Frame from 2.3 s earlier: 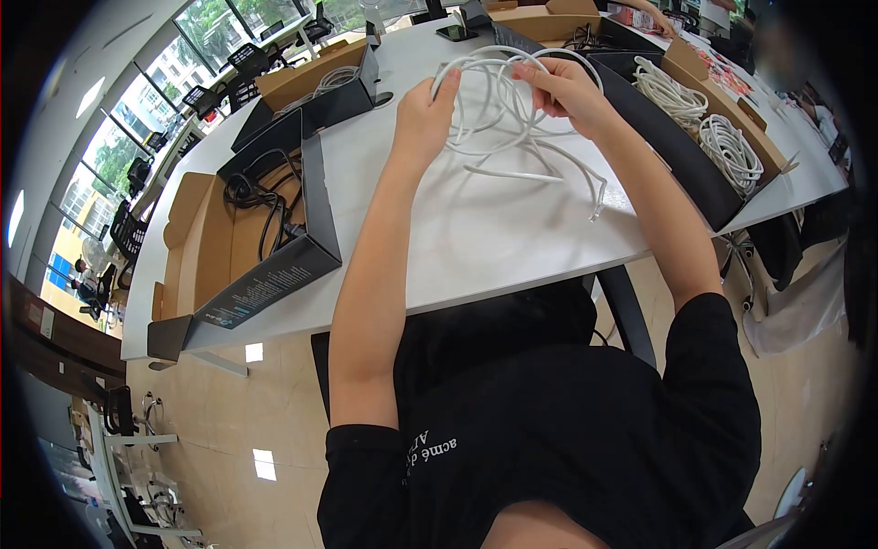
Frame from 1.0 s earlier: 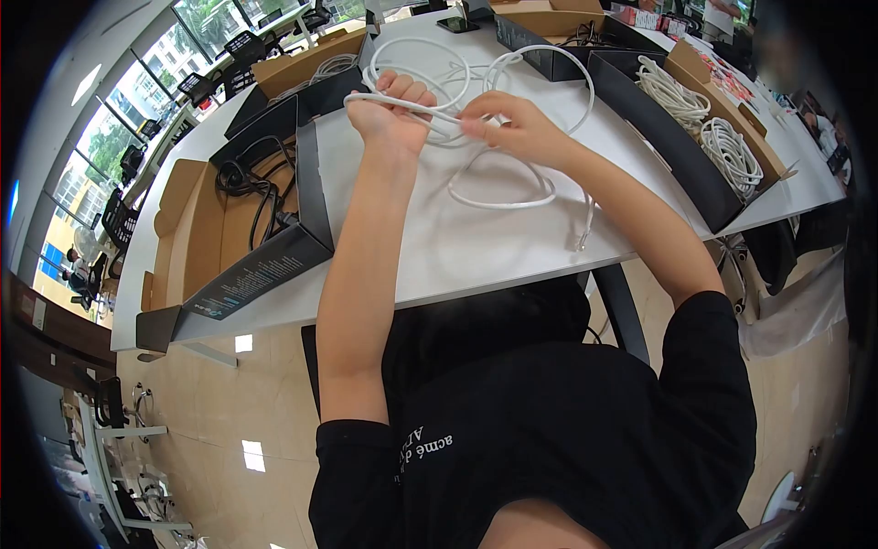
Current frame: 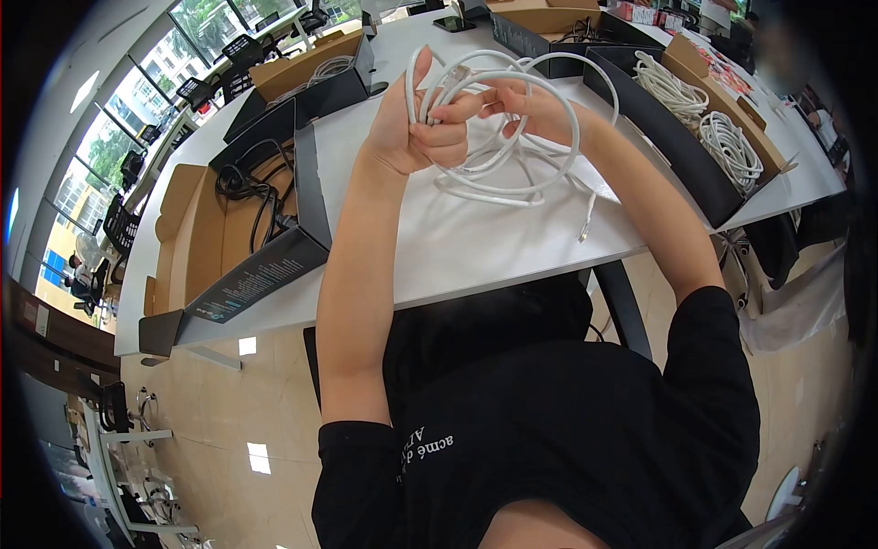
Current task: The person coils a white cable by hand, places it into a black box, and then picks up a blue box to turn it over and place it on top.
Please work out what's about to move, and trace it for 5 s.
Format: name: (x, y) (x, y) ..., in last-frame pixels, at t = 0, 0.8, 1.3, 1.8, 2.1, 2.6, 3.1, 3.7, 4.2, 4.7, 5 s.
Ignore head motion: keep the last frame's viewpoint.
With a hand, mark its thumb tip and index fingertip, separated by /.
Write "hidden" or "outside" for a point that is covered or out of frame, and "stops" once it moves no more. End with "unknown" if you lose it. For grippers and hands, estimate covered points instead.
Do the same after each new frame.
white ethernet cable: (497, 124) (479, 129) (499, 118) (480, 101) (485, 142) (497, 104) (464, 103) (426, 82) (355, 74) (423, 61) (473, 112)
left hand: (427, 49)/(427, 112) (378, 49)/(406, 99) (439, 57)/(454, 88) (422, 61)/(434, 72) (471, 83)/(461, 97) (478, 72)/(481, 74) (396, 46)/(405, 73) (339, 45)/(350, 68) (249, 86)/(269, 101) (295, 52)/(311, 78) (461, 69)/(448, 90)
right hand: (502, 94)/(474, 82) (481, 115)/(469, 109) (527, 59)/(530, 73) (511, 68)/(498, 75) (503, 70)/(492, 75) (545, 37)/(534, 61) (492, 108)/(489, 91) (583, 40)/(588, 40) (667, 38)/(671, 36) (587, 31)/(600, 30) (489, 88)/(490, 48)

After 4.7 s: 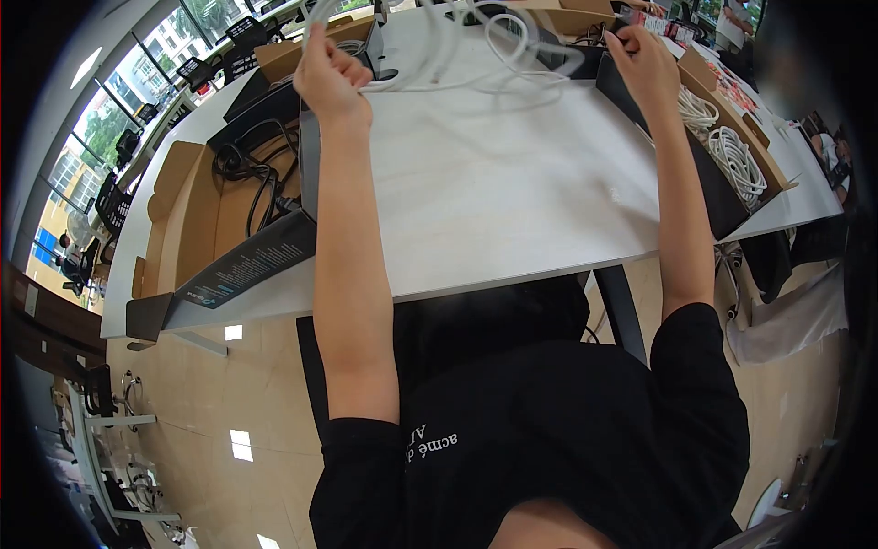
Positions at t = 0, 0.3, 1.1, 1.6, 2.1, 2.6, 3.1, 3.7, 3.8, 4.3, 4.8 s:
white ethernet cable: (446, 48) (496, 104) (521, 61) (501, 102) (506, 117) (533, 86) (508, 77) (516, 102) (521, 104) stops
left hand: (315, 25)/(329, 55) (488, 59)/(472, 80) (524, 66)/(523, 71) (484, 87)/(468, 69) (508, 96)/(490, 75) (518, 97)/(499, 61) (482, 60)/(487, 64) (513, 98)/(514, 85) stops
right hand: (611, 37)/(623, 37) (515, 81)/(517, 43) (557, 44)/(534, 55) (511, 103)/(504, 64) (510, 101)/(507, 72) (563, 56)/(560, 50) (541, 60)/(541, 63) (534, 96)/(528, 72) (532, 95)/(527, 78) stops

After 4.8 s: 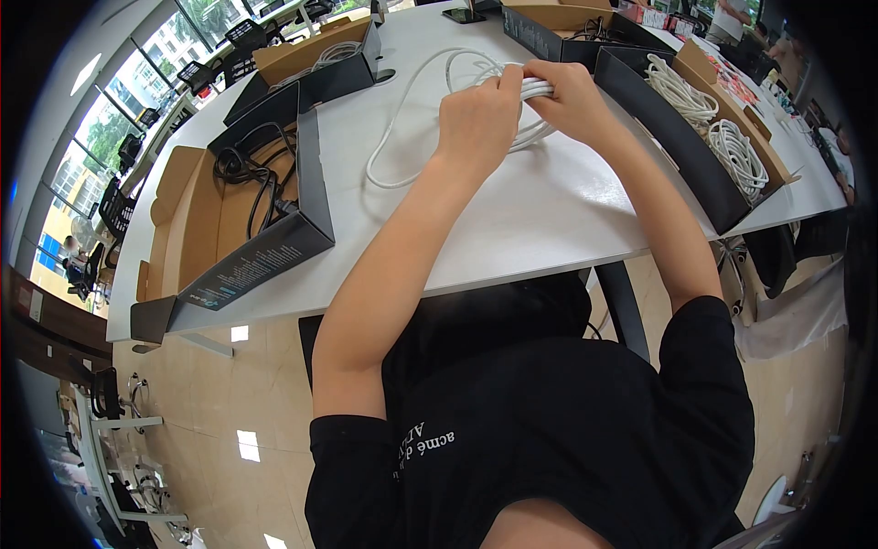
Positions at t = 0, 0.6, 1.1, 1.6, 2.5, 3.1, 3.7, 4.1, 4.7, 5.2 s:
white ethernet cable: (519, 102) (523, 101) (523, 76) (506, 101) (497, 80) (473, 92) (494, 80) (537, 74) (508, 58) (463, 51)
left hand: (509, 100)/(511, 83) (515, 95)/(509, 80) (527, 84)/(530, 89) (481, 62)/(461, 66) (492, 52)/(477, 74) (444, 68)/(424, 60) (481, 78)/(465, 79) (428, 40)/(505, 61) (513, 64)/(506, 74) (436, 42)/(437, 57)
right hand: (532, 95)/(523, 78) (523, 88)/(516, 76) (561, 38)/(548, 40) (548, 127)/(507, 108) (554, 47)/(504, 58) (487, 125)/(475, 87) (526, 65)/(518, 60) (590, 23)/(593, 30) (546, 37)/(528, 32) (471, 137)/(460, 76)

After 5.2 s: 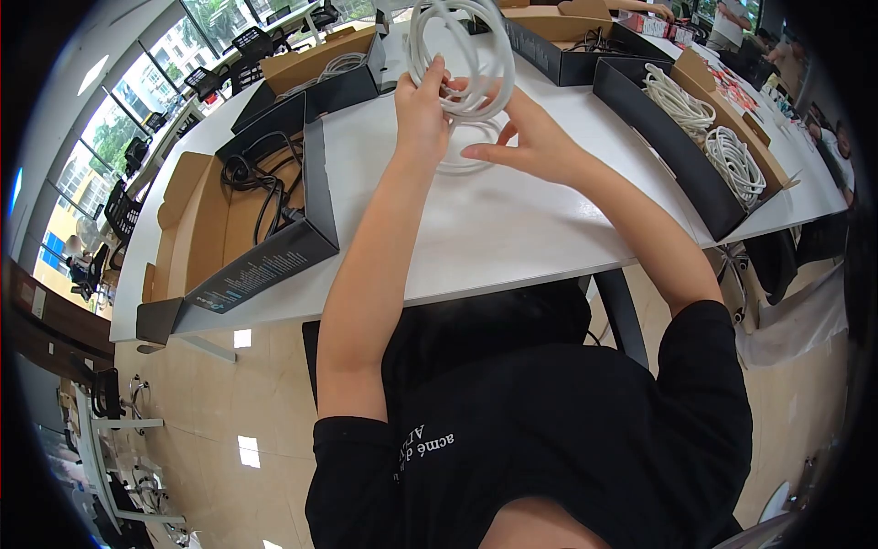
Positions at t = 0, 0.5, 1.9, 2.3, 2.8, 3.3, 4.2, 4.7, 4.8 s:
white ethernet cable: (462, 66) (446, 93) (517, 138) (524, 111) (550, 69) (556, 87) (529, 123) (524, 137) (519, 132)
left hand: (438, 56)/(438, 71) (404, 63)/(414, 74) (504, 112)/(494, 83) (498, 84)/(430, 51) (425, 76)/(435, 77) (522, 76)/(478, 28) (535, 94)/(529, 85) (502, 110)/(485, 85) (498, 107)/(476, 104)
right hand: (470, 149)/(460, 90) (501, 109)/(520, 94) (505, 122)/(503, 71) (551, 71)/(554, 60) (603, 36)/(599, 53) (585, 38)/(575, 53) (533, 81)/(540, 62) (522, 96)/(530, 45) (515, 98)/(528, 43)

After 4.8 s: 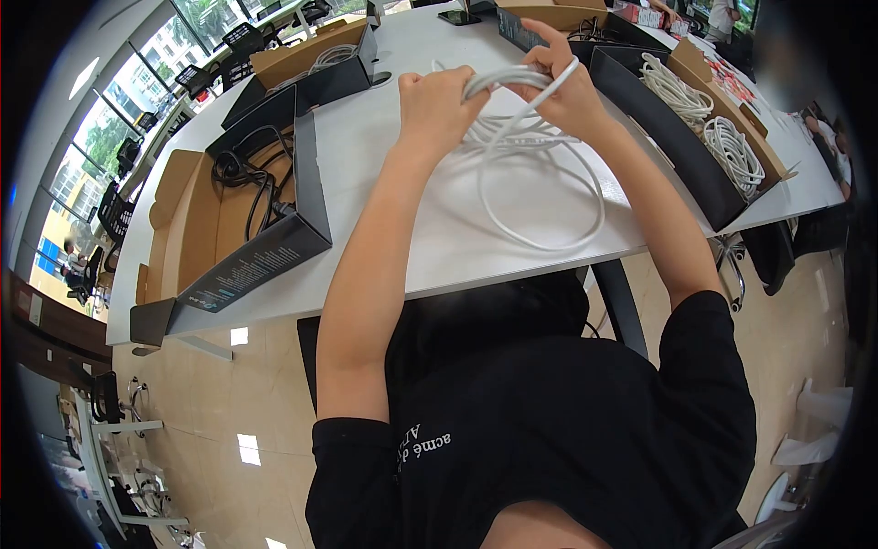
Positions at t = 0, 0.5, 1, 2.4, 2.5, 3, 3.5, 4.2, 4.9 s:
white ethernet cable: (514, 121) (349, 64) (496, 94) (499, 138) (500, 138) (502, 159) (519, 140) (503, 132) (519, 93)
left hand: (493, 95)/(470, 93) (327, 76)/(348, 79) (465, 62)/(453, 59) (483, 97)/(494, 85) (483, 99)/(495, 87) (494, 133)/(499, 126) (506, 109)/(476, 91) (484, 82)/(482, 95) (517, 90)/(517, 84)
right hand: (510, 86)/(523, 29) (553, 105)/(546, 98) (510, 69)/(511, 26) (492, 100)/(496, 48) (494, 101)/(497, 43) (510, 116)/(505, 88) (523, 82)/(522, 91) (504, 94)/(510, 97) (534, 54)/(546, 67)

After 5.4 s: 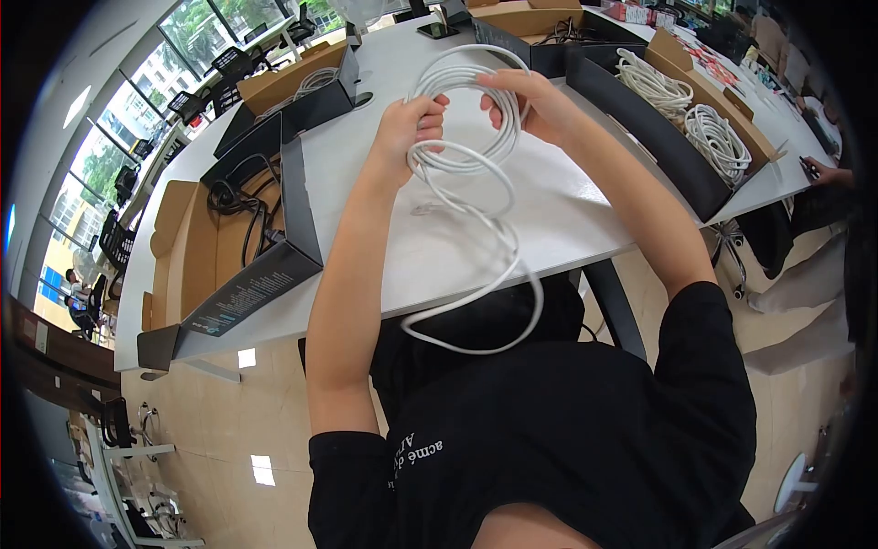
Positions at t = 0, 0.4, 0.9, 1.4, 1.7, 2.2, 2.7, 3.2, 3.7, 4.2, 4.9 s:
white ethernet cable: (466, 137) (456, 114) (459, 105) (429, 84) (392, 89) (416, 111) (427, 126) (423, 99) (426, 100) (417, 110) (447, 93)
left hand: (434, 103)/(442, 104) (419, 95)/(425, 95) (432, 90)/(434, 85) (422, 90)/(448, 92) (359, 89)/(377, 100) (380, 90)/(384, 104) (392, 96)/(398, 100) (401, 87)/(401, 91) (404, 88)/(354, 113) (403, 89)/(372, 86) (448, 107)/(457, 109)
right hand: (483, 81)/(473, 93) (509, 33)/(479, 84) (494, 33)/(493, 51) (476, 39)/(458, 47) (448, 64)/(431, 73) (424, 55)/(427, 51) (429, 92)/(435, 101) (438, 46)/(441, 56) (448, 41)/(452, 48) (432, 78)/(451, 70) (464, 45)/(464, 55)

